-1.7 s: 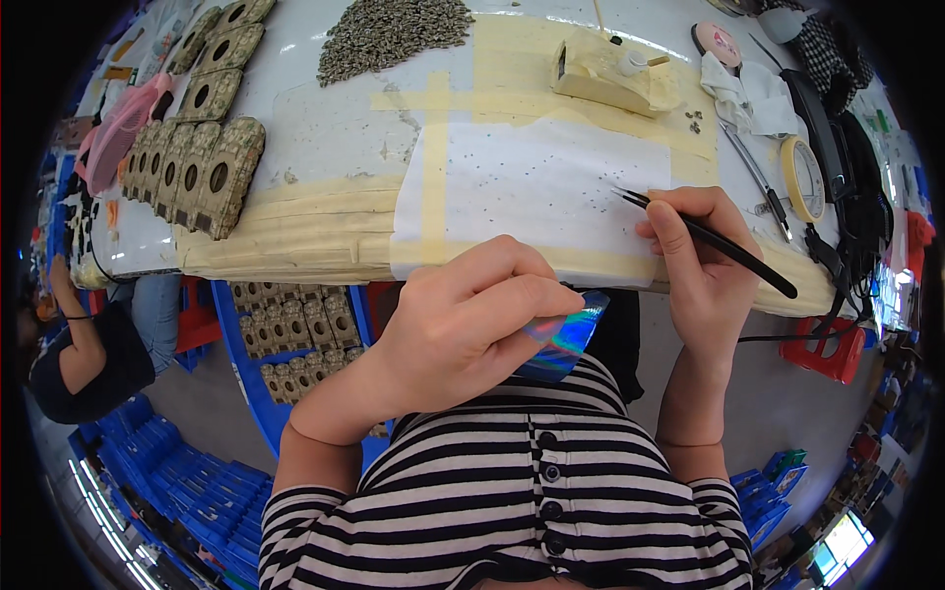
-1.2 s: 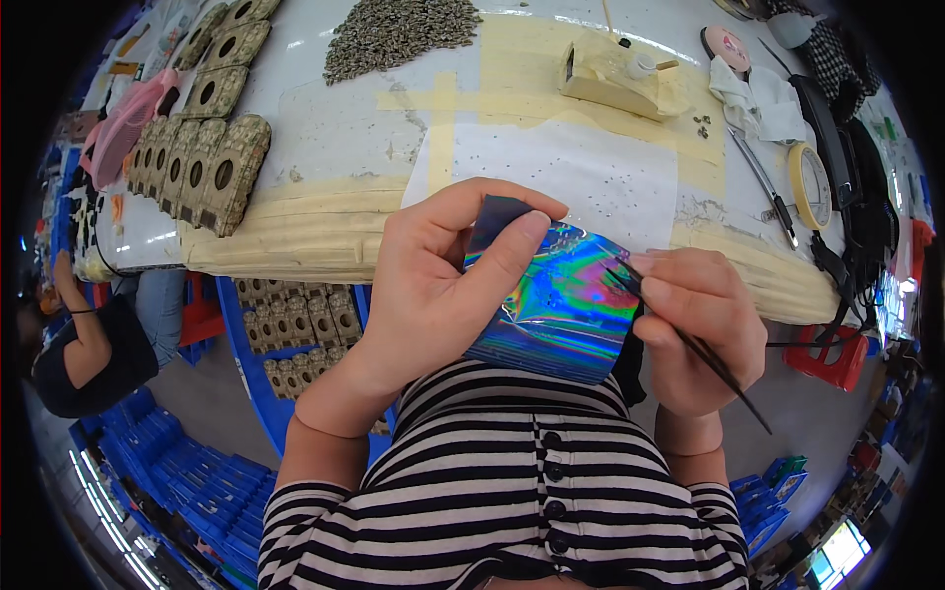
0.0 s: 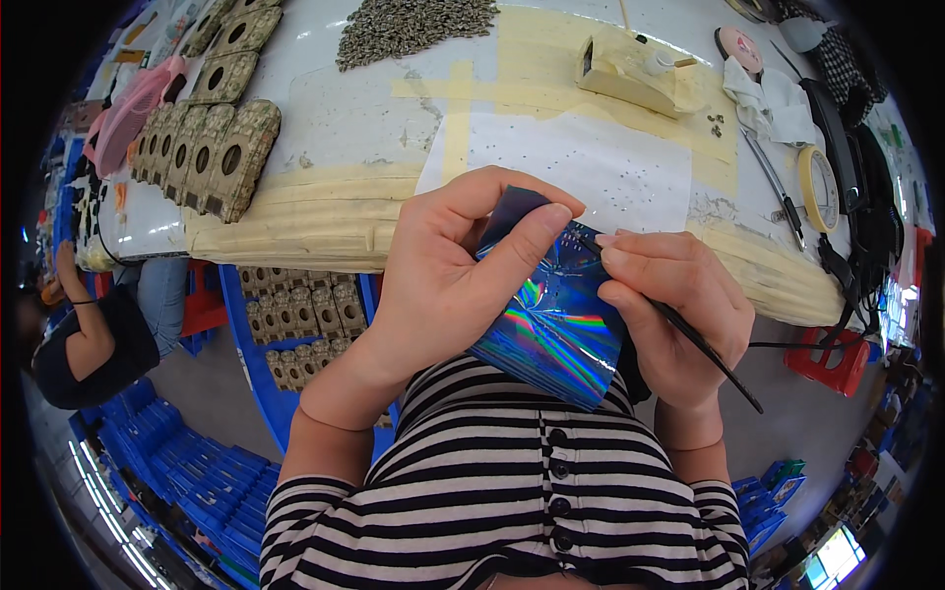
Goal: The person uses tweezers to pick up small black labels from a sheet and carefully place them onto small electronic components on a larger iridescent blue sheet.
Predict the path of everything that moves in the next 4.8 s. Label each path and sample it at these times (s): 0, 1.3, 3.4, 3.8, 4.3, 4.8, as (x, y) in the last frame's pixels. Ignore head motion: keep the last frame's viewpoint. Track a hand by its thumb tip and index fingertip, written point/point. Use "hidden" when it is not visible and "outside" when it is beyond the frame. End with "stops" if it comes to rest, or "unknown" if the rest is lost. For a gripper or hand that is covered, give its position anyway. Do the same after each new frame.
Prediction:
black tweezers: (679, 323) (695, 338) (683, 310) (716, 310) (703, 331) (698, 330)
iridescent blue sheet: (549, 302) (574, 285) (554, 310) (560, 325) (582, 278) (587, 274)
left hand: (560, 219)/(572, 210) (543, 317)/(582, 299) (562, 234)/(574, 223) (568, 265)/(571, 236) (544, 320)/(581, 298) (549, 316)/(583, 298)
right hand: (593, 292)/(609, 261) (615, 319)/(637, 293) (604, 296)/(624, 265) (642, 298)/(665, 269) (622, 318)/(644, 290) unknown

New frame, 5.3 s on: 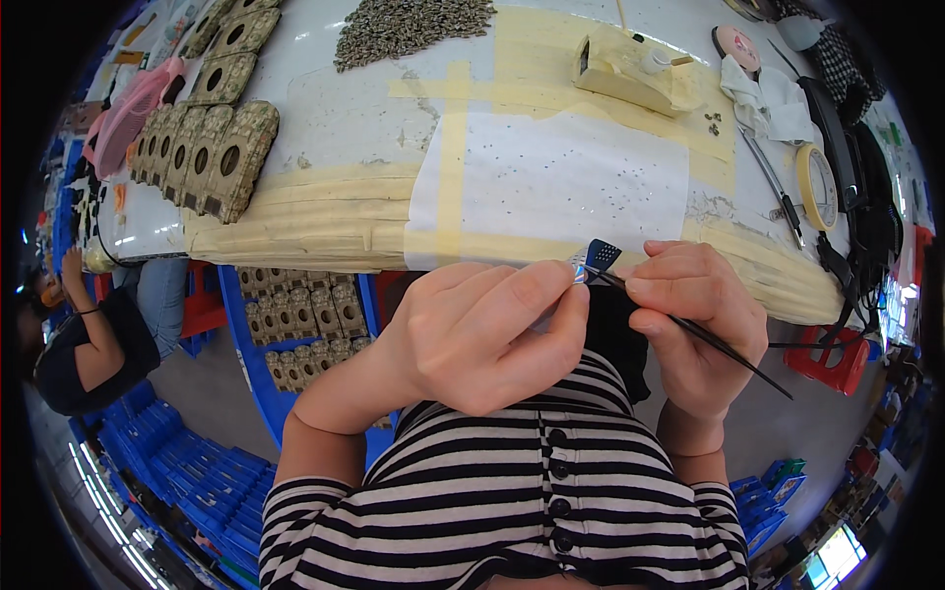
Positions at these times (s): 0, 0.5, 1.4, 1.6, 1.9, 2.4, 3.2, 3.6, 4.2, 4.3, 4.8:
black tweezers: (691, 327) (694, 318) (721, 254) (724, 253) (735, 252) (712, 313) (705, 305) (701, 306) (730, 305) (724, 317) (708, 327)
iridescent blue sheet: (583, 271) (584, 271) (569, 350) (560, 352) (566, 354) (574, 296) (570, 295) (570, 294) (582, 307) (597, 281) (589, 278)
left hand: (545, 311)/(580, 297) (544, 312)/(578, 298) (550, 328)/(582, 323) (557, 322)/(576, 316) (570, 321)/(579, 316) (580, 234)/(581, 207) (584, 233)/(585, 209) (586, 234)/(583, 214) (566, 277)/(590, 260) (554, 289)/(594, 278) (561, 307)/(595, 292)
right hand: (613, 318)/(634, 293) (620, 308)/(637, 284) (663, 228)/(664, 230) (667, 224)/(668, 229) (689, 224)/(688, 221) (636, 303)/(658, 276) (630, 280)/(651, 257) (627, 277)/(649, 258) (660, 289)/(680, 267) (648, 301)/(667, 277) (630, 316)/(649, 293)

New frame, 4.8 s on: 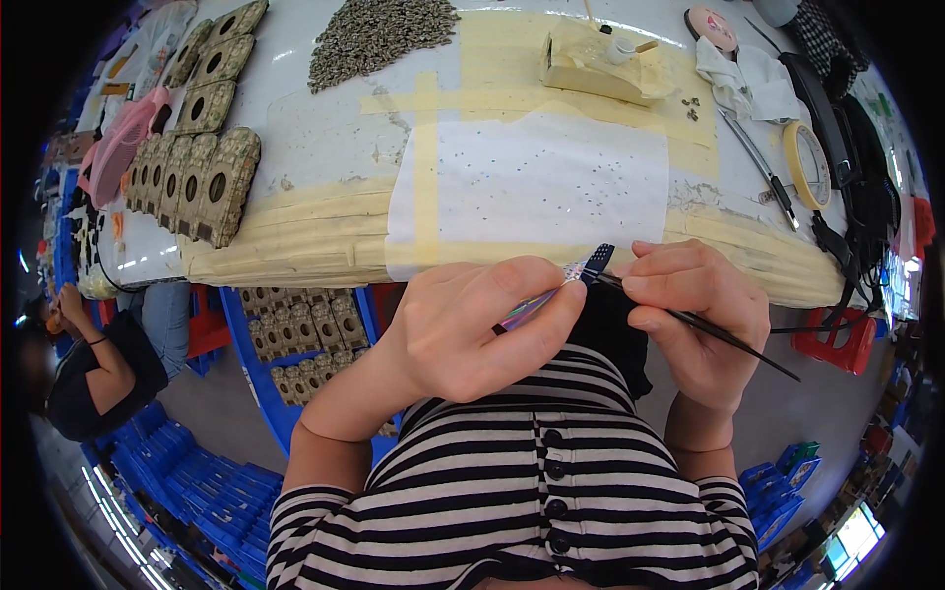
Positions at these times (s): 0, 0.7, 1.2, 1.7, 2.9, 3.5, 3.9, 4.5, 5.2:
black tweezers: (694, 320) (695, 316) (693, 319) hidden (710, 236) (703, 317) (689, 288) (684, 292) (703, 308)
iridescent blue sheet: (570, 277) (568, 275) (567, 275) (566, 275) (560, 346) (546, 294) (546, 295) (542, 295) (568, 278)
left hand: (544, 309)/(575, 291) (539, 310)/(573, 290) (538, 312)/(570, 290) (540, 307)/(560, 292) (548, 316)/(579, 303) (548, 242)/(548, 208) (551, 235)/(552, 207) (549, 231)/(550, 211) (545, 259)/(565, 245)

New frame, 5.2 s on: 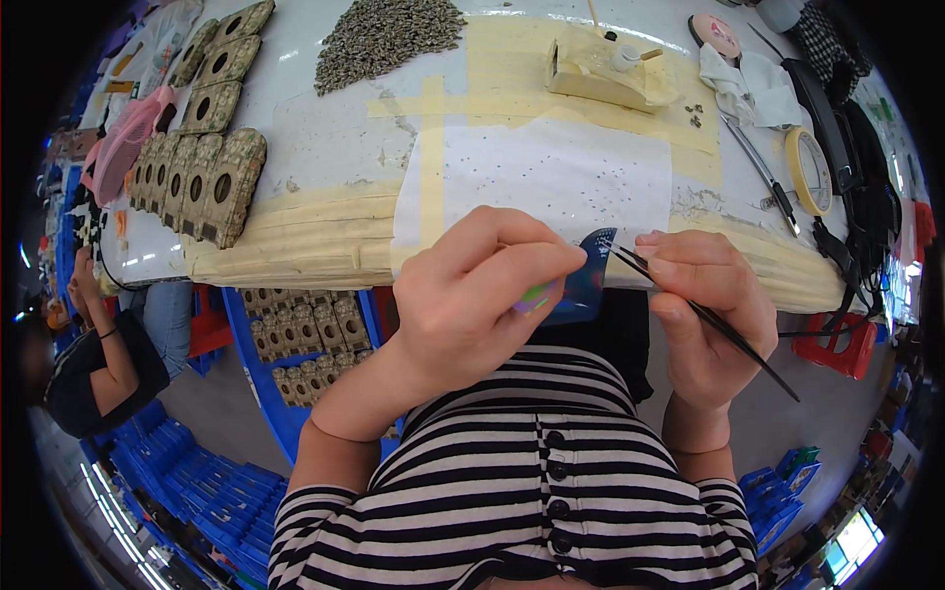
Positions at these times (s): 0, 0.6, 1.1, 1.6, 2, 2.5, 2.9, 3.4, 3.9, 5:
black tweezers: (706, 314) (681, 323) (679, 323) (713, 256) (725, 258) (682, 313) (676, 309) (705, 312) (684, 343) (723, 258)
iridescent blue sheet: (573, 283) (575, 262) (573, 262) (572, 328) (553, 327) (539, 305) (537, 306) (546, 318) (568, 274) (574, 332)
left hand: (550, 264)/(571, 250) (554, 293)/(572, 268) (550, 294)/(573, 269) (556, 312)/(585, 303) (551, 289)/(561, 270) (540, 249)/(546, 222) (540, 249)/(547, 227) (553, 271)/(548, 243) (540, 309)/(575, 289) (553, 330)/(576, 320)
right hand: (626, 301)/(653, 270) (603, 303)/(628, 274) (605, 302)/(626, 276) (656, 232)/(664, 227) (671, 235)/(679, 227) (595, 308)/(616, 279) (589, 299)/(610, 272) (621, 301)/(648, 274) (603, 327)/(627, 294) (672, 232)/(670, 233)

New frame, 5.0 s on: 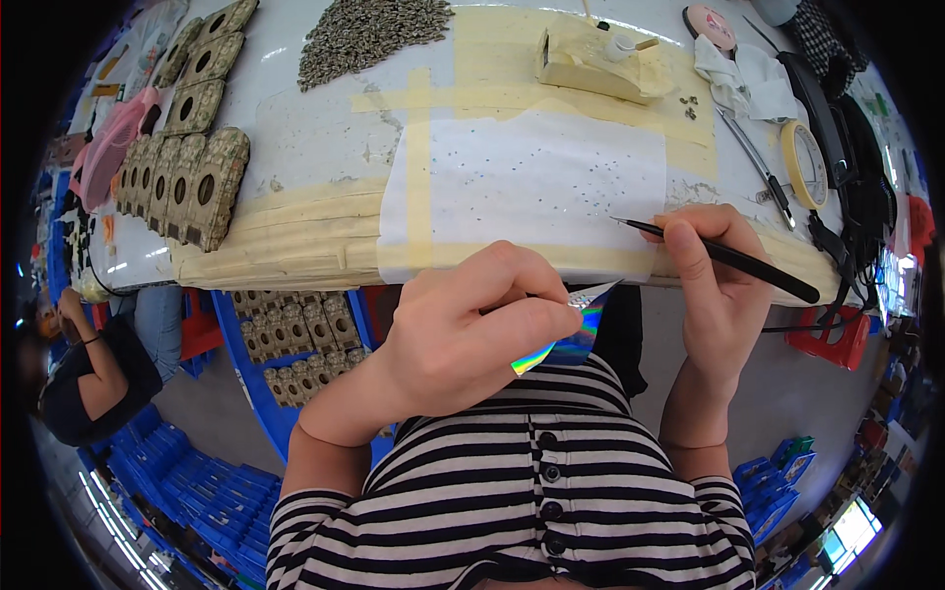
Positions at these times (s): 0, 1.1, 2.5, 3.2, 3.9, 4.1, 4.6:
black tweezers: (719, 252) (707, 350) (677, 327) (691, 344) (679, 356) (684, 350) (687, 344)
iridescent blue sheet: (567, 330) (554, 325) (545, 312) (563, 279) stops
left hand: (545, 328)/(569, 318) (549, 291)/(546, 270) (551, 264)/(554, 235) (529, 321)/(565, 299) stops
right hand: (666, 226)/(664, 227) (631, 364)/(657, 319) (589, 314)/(615, 287) (608, 332)/(634, 302) (592, 338)/(609, 309) (599, 334)/(618, 306) (597, 329)/(621, 301)

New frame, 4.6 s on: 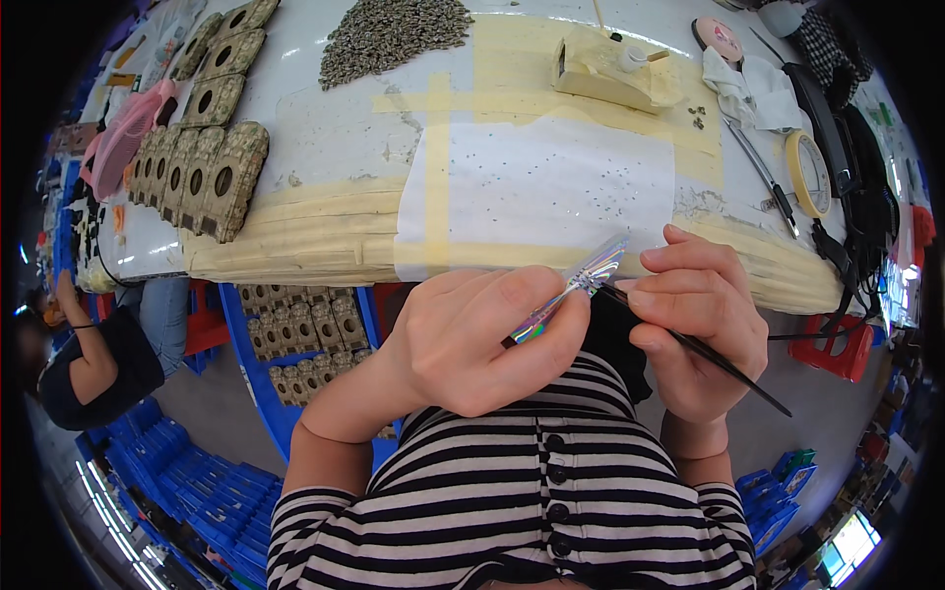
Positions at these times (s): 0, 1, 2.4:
black tweezers: (694, 344) (694, 305) (674, 330)
iridescent blue sheet: (576, 283) (577, 344) (550, 310)
left hand: (538, 327)/(579, 303) (550, 336)/(575, 326) (553, 258)/(561, 241)
right hand: (607, 329)/(630, 302) (643, 262)/(659, 244) (589, 327)/(603, 293)

